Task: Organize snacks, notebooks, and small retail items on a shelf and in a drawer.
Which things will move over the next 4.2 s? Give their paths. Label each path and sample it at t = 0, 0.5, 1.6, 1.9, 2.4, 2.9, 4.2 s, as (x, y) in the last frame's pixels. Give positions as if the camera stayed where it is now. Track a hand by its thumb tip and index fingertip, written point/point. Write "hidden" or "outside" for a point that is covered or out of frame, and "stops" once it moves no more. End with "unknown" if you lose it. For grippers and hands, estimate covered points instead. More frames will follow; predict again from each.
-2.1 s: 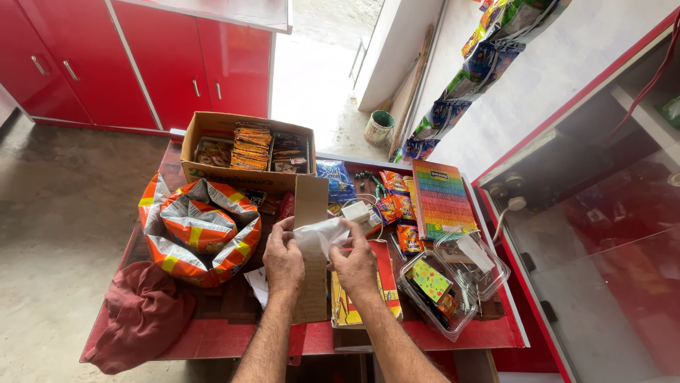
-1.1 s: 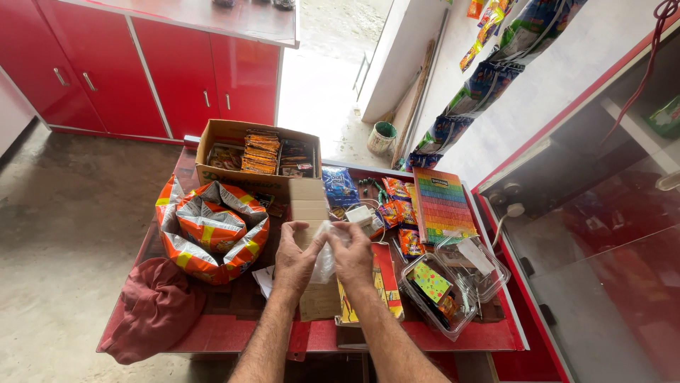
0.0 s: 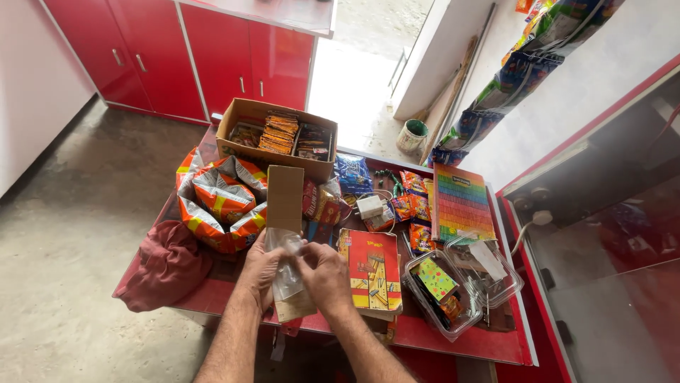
brown cardboard strip: (287, 239) (288, 251) (234, 204) (241, 206) (288, 214) (297, 229) (302, 214)
clear plastic wrapper: (285, 266) (285, 254) (226, 210) (242, 197) (280, 202) (292, 217) (299, 199)
small blue cartoon card pack: (318, 231) (318, 231) (318, 231) (318, 231) (318, 231) (318, 230) (333, 230)
left hand: (300, 246)/(290, 227) (280, 248)/(287, 233) (229, 210)/(229, 185) (247, 195)/(250, 190) (281, 201)/(283, 199) (292, 217)/(292, 216) (304, 203)/(303, 204)
right hand: (295, 258)/(298, 256) (297, 277)/(303, 254) (215, 239)/(221, 221) (231, 232)/(239, 221) (304, 231)/(307, 227) (308, 237)/(333, 218) (337, 221)/(353, 213)

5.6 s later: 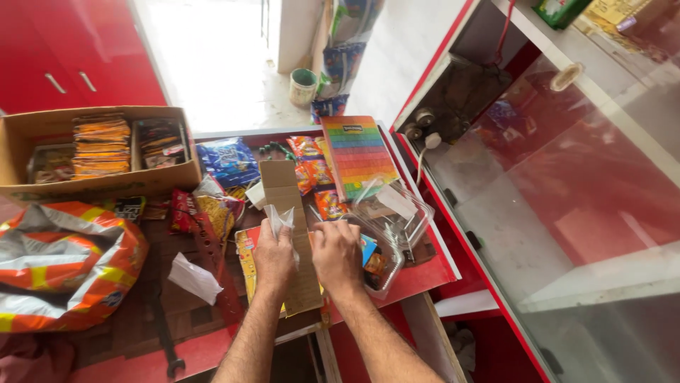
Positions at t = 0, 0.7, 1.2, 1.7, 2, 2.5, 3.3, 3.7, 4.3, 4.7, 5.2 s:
brown cardboard strip: (290, 238) (181, 273) (155, 290) (165, 282) (161, 281) (118, 273) outside outside outside outside outside
clear plastic wrapper: (279, 220) (173, 262) (145, 277) (148, 275) (137, 266) (87, 261) hidden hidden hidden hidden hidden
white paper slip: (194, 278) (219, 266) (236, 257) (224, 249) (224, 256) (207, 235) (135, 249) (46, 278) outside outside outside
left hand: (285, 224)/(281, 223) (177, 267)/(174, 257) (149, 284)/(142, 275) (153, 279)/(159, 262) (143, 272)/(153, 252) (93, 262)/(108, 247) outside outside outside outside outside
right hand: (318, 231)/(317, 228) (215, 267)/(214, 255) (195, 313)/(198, 286) (163, 281)/(175, 250) (154, 293)/(164, 271) (103, 283)/(144, 241) outside outside outside outside outside

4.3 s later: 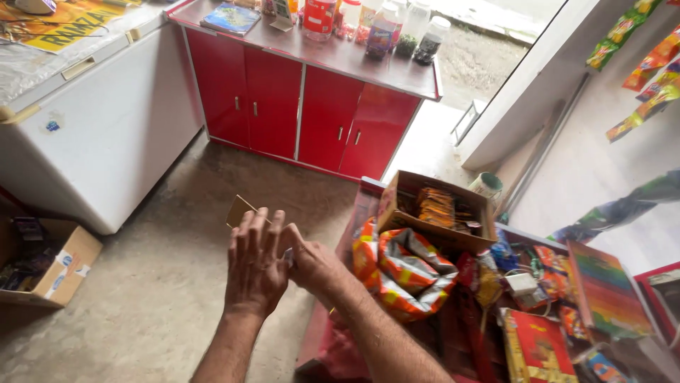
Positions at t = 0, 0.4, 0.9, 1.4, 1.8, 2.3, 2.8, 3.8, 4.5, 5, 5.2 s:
brown cardboard strip: (278, 253) (219, 210) (175, 160) (194, 104) (211, 79) (218, 53) (237, 32) (224, 14) (224, 1) (227, 7) (228, 9)
white paper slip: (287, 256) (225, 215) (183, 165) (194, 106) (214, 71) (220, 39) (231, 15) (217, 0) outside hidden hidden
left hand: (287, 257)/(277, 211) (229, 216)/(218, 193) (171, 153)/(175, 154) (189, 93)/(197, 101) (206, 59)/(210, 65) (206, 28)/(212, 40) (216, 2)/(213, 21) outside/(209, 1) outside outside outside
right hand: (284, 264)/(289, 235) (230, 218)/(221, 210) (191, 162)/(193, 159) (202, 99)/(200, 99) (216, 59)/(212, 58) (219, 26)/(220, 27) (230, 8)/(228, 7) outside outside outside outside

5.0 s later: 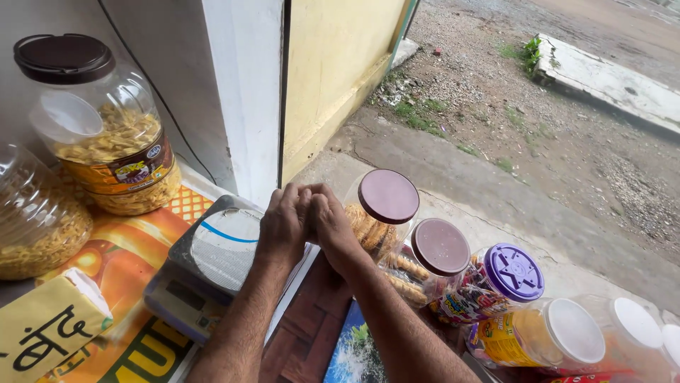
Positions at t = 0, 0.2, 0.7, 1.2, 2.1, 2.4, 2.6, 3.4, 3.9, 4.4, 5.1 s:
brown cardboard strip: (320, 225) (321, 218) (324, 203) (324, 214) hidden hidden hidden hidden hidden hidden hidden
left hand: (307, 188)/(305, 190) (322, 170)/(316, 180) (315, 169)/(315, 182) (318, 199)/(314, 208) (320, 184)/(321, 191) (343, 181)/(344, 185) (392, 213)/(395, 213) outside outside outside unknown
right hand: (317, 191)/(299, 194) (330, 175)/(317, 174) (323, 174)/(320, 175) (313, 220)/(332, 208) (322, 191)/(333, 183) (352, 191)/(360, 177) (402, 223)/(414, 204) outside outside unknown

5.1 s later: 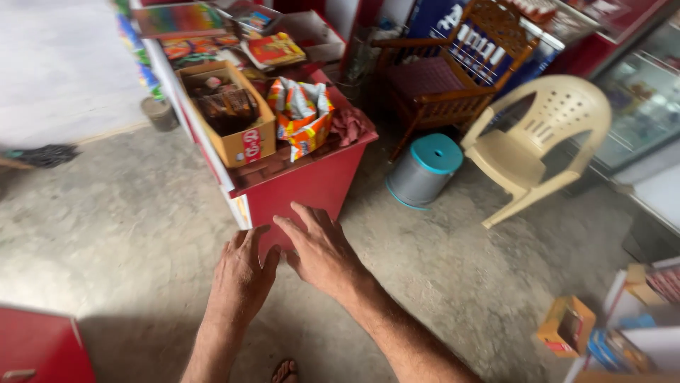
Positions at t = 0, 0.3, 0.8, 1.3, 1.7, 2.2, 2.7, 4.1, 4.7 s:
left hand: (277, 250)/(265, 226) (321, 183)/(313, 163) (368, 131)/(362, 113) (414, 77)/(405, 65) (413, 44)/(405, 33) (389, 14)/(379, 6) (375, 14)/(361, 7) (309, 4)/(297, 4) (308, 8)/(295, 7)
right hand: (282, 255)/(277, 216) (325, 188)/(325, 154) (376, 135)/(375, 104) (424, 75)/(420, 48) (421, 41)/(416, 16) (394, 18)/outside (379, 11)/outside (311, 2)/outside (310, 4)/outside

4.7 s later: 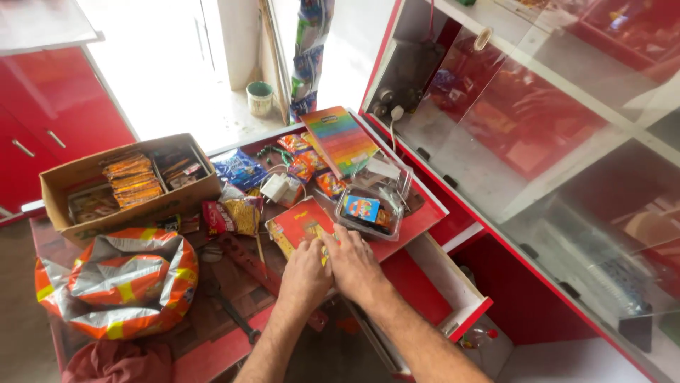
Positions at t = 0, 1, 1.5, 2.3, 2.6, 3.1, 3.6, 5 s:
left hand: (329, 260)/(322, 240) (351, 244)/(341, 231) (357, 239)/(347, 225) (380, 190)/(370, 173) (379, 182)/(365, 161) (370, 191)/(359, 174) (339, 213)/(328, 201) (307, 234)/(282, 218)
right hand: (333, 262)/(325, 231) (357, 247)/(348, 217) (360, 246)/(353, 211) (388, 217)/(389, 184) (384, 206)/(387, 178) (375, 219)/(373, 190) (347, 228)/(343, 216) (318, 251)/(325, 225)

